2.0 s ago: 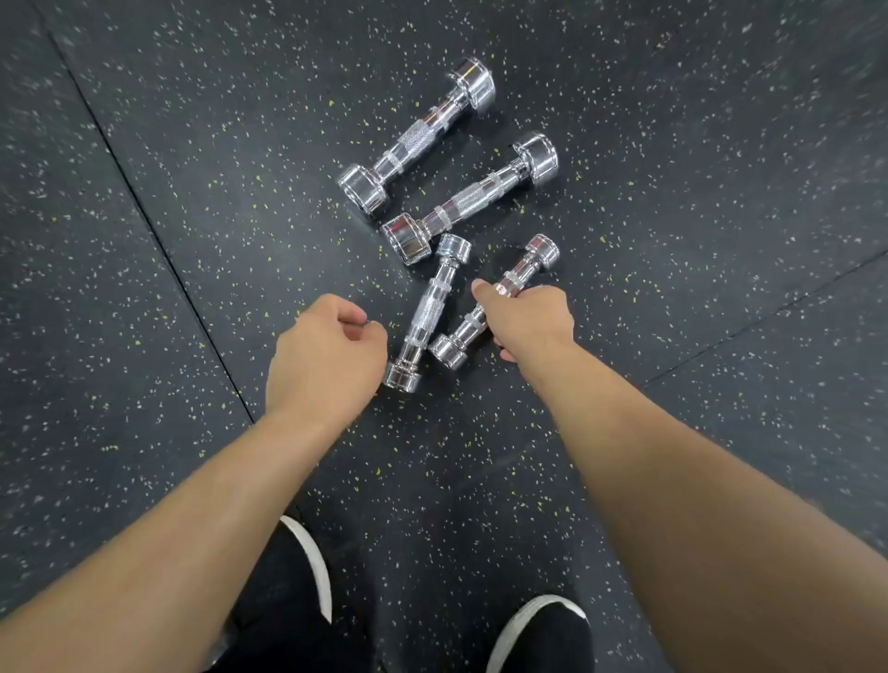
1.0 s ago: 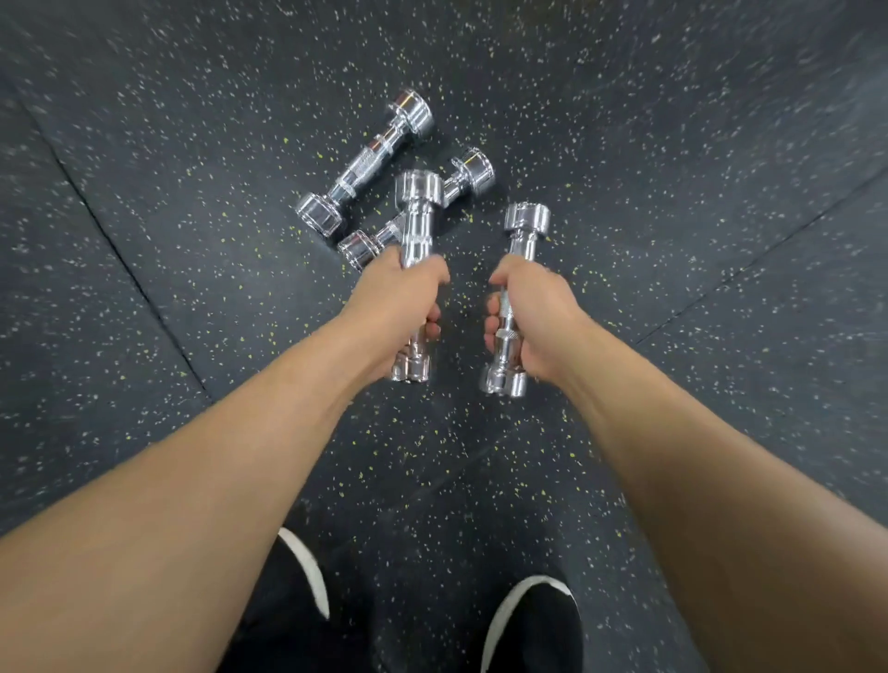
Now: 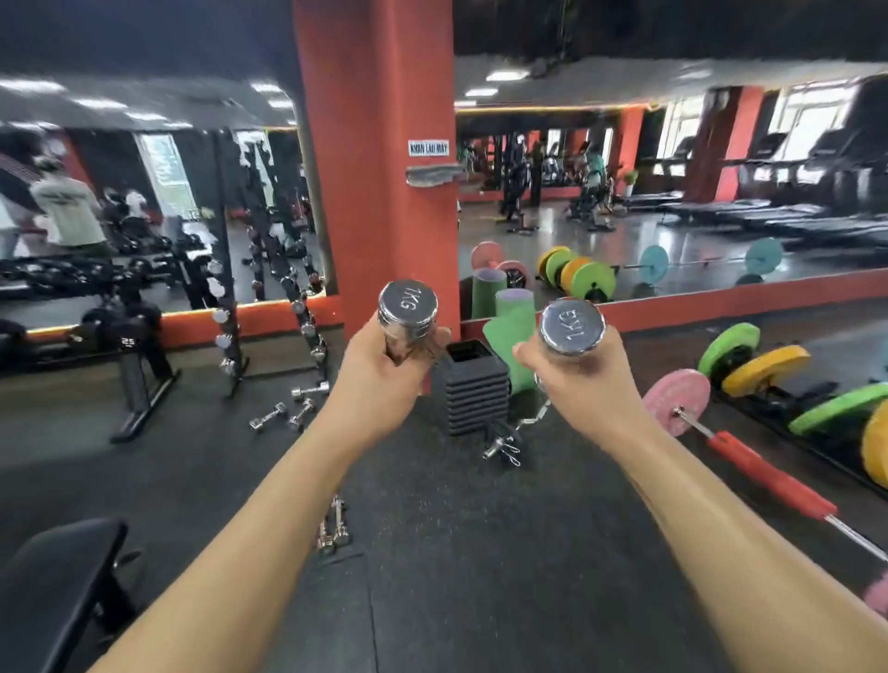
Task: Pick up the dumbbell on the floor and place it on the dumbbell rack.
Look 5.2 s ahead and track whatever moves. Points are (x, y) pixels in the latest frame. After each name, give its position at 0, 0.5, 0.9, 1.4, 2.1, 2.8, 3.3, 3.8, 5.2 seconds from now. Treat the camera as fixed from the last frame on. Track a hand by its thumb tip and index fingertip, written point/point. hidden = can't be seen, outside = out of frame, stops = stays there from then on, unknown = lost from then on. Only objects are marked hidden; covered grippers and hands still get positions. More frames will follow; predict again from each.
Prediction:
chrome 1 kg dumbbell: (407, 330) (128, 239) outside (57, 222) (65, 209) (137, 191) (152, 184) (161, 172) (201, 144)
chrome 1 kg dumbbell: (566, 347) (335, 231) (183, 213) (178, 220) (157, 208) (200, 190) (195, 183) (199, 171) (233, 144)
left hand: (439, 330)/(417, 358) (210, 232)/(210, 217) (78, 210)/(53, 246) (82, 190)/(80, 219) (81, 189)/(81, 205) (145, 174)/(148, 186) (160, 172)/(160, 182) (171, 163)/(171, 169) (208, 139)/(207, 144)
right hand: (512, 350)/(550, 371) (299, 232)/(327, 257) (180, 218)/(182, 238) (163, 213)/(167, 217) (151, 203)/(154, 203) (197, 187)/(198, 187) (196, 180)/(195, 180) (204, 168)/(202, 169) (237, 137)/(236, 138)

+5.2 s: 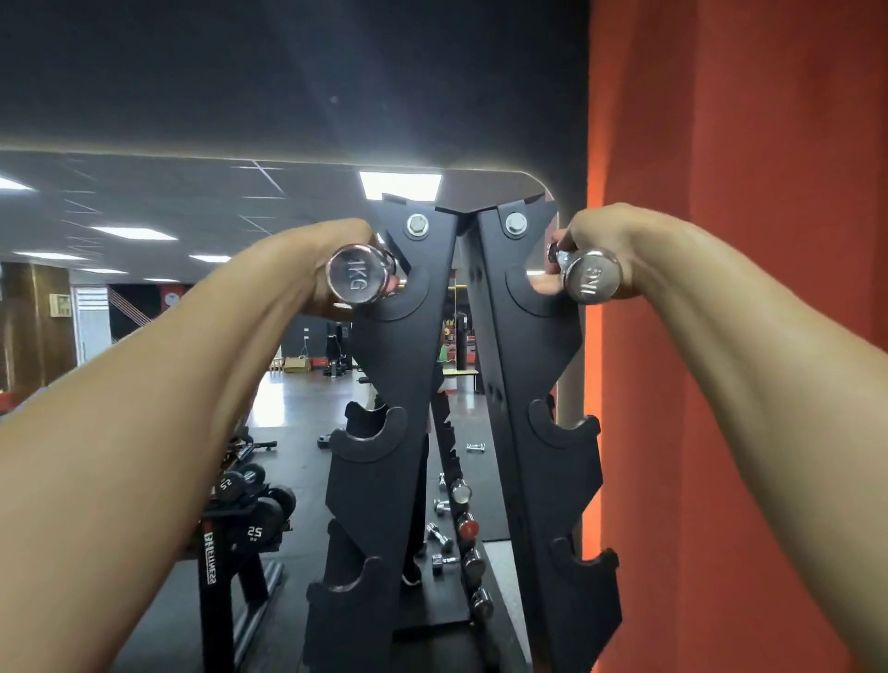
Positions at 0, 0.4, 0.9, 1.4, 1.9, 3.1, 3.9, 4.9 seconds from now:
chrome 1 kg dumbbell: (361, 272) (366, 275) (373, 278) (381, 283) (381, 283) hidden hidden hidden
chrome 1 kg dumbbell: (583, 271) (563, 275) (564, 279) (565, 283) (565, 283) hidden hidden hidden
right hand: (559, 241)/(551, 245) (542, 251)/(535, 261) unknown

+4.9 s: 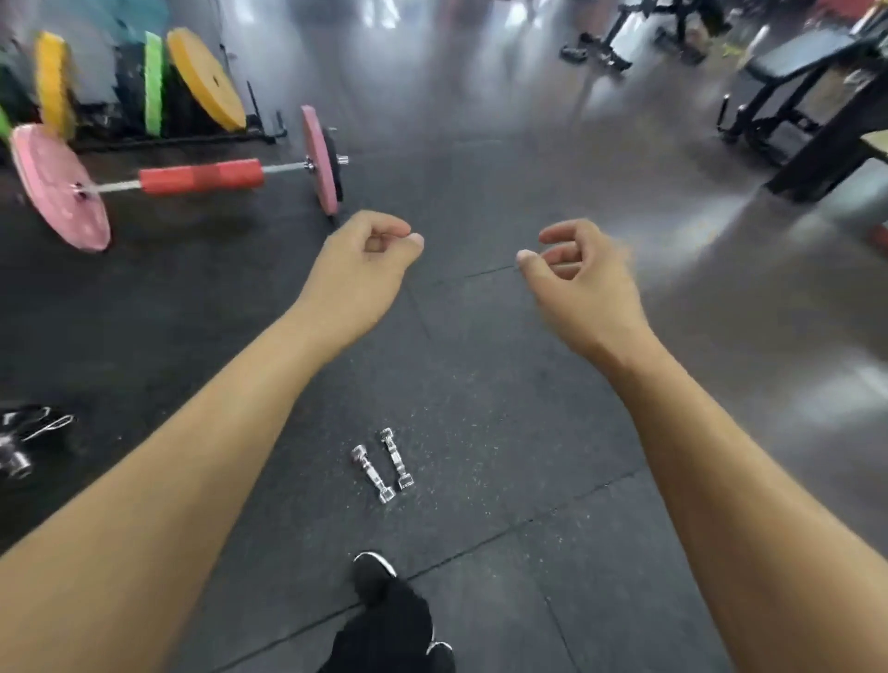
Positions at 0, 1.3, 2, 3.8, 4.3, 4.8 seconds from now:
chrome 2 kg dumbbell: (397, 458) (397, 455) (399, 436) hidden hidden hidden
left hand: (418, 232)/(416, 229) (376, 461)/(367, 467) (369, 442)/(368, 449) unknown
right hand: (524, 248)/(537, 239) (392, 451)/(399, 448) (385, 436)/(391, 437) unknown

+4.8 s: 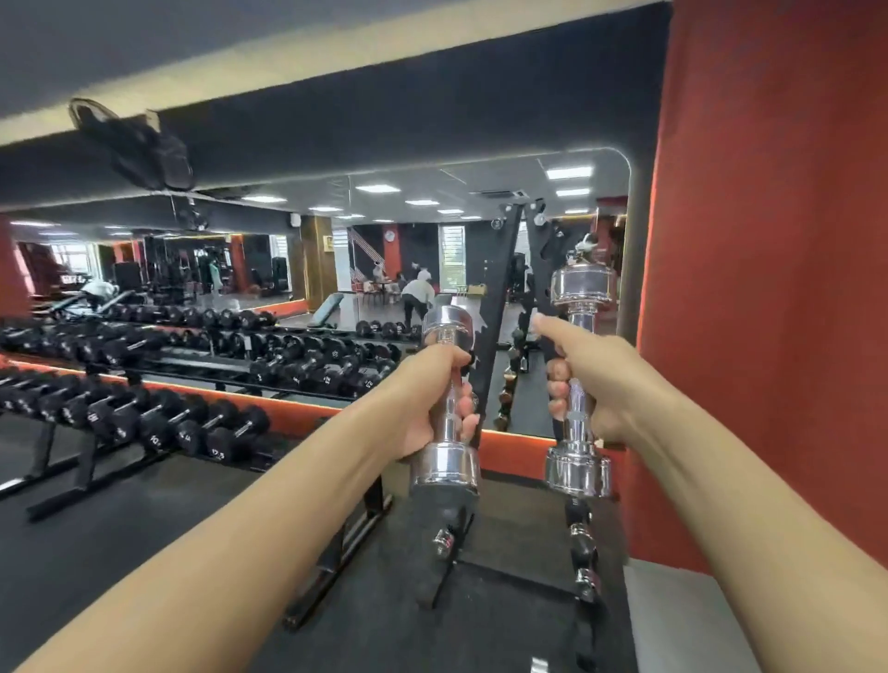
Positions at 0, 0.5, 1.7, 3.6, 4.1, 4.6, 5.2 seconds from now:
chrome 2 kg dumbbell: (447, 400) (429, 302) (479, 252) hidden (493, 258) stops
chrome 2 kg dumbbell: (580, 382) (514, 303) (553, 253) hidden (552, 259) (542, 256) (542, 256)
left hand: (471, 367)/(469, 376) (446, 281)/(448, 285) (486, 242)/(488, 245) unknown
right hand: (526, 325)/(546, 351) (501, 285)/(499, 281) (547, 243)/(545, 242) unknown

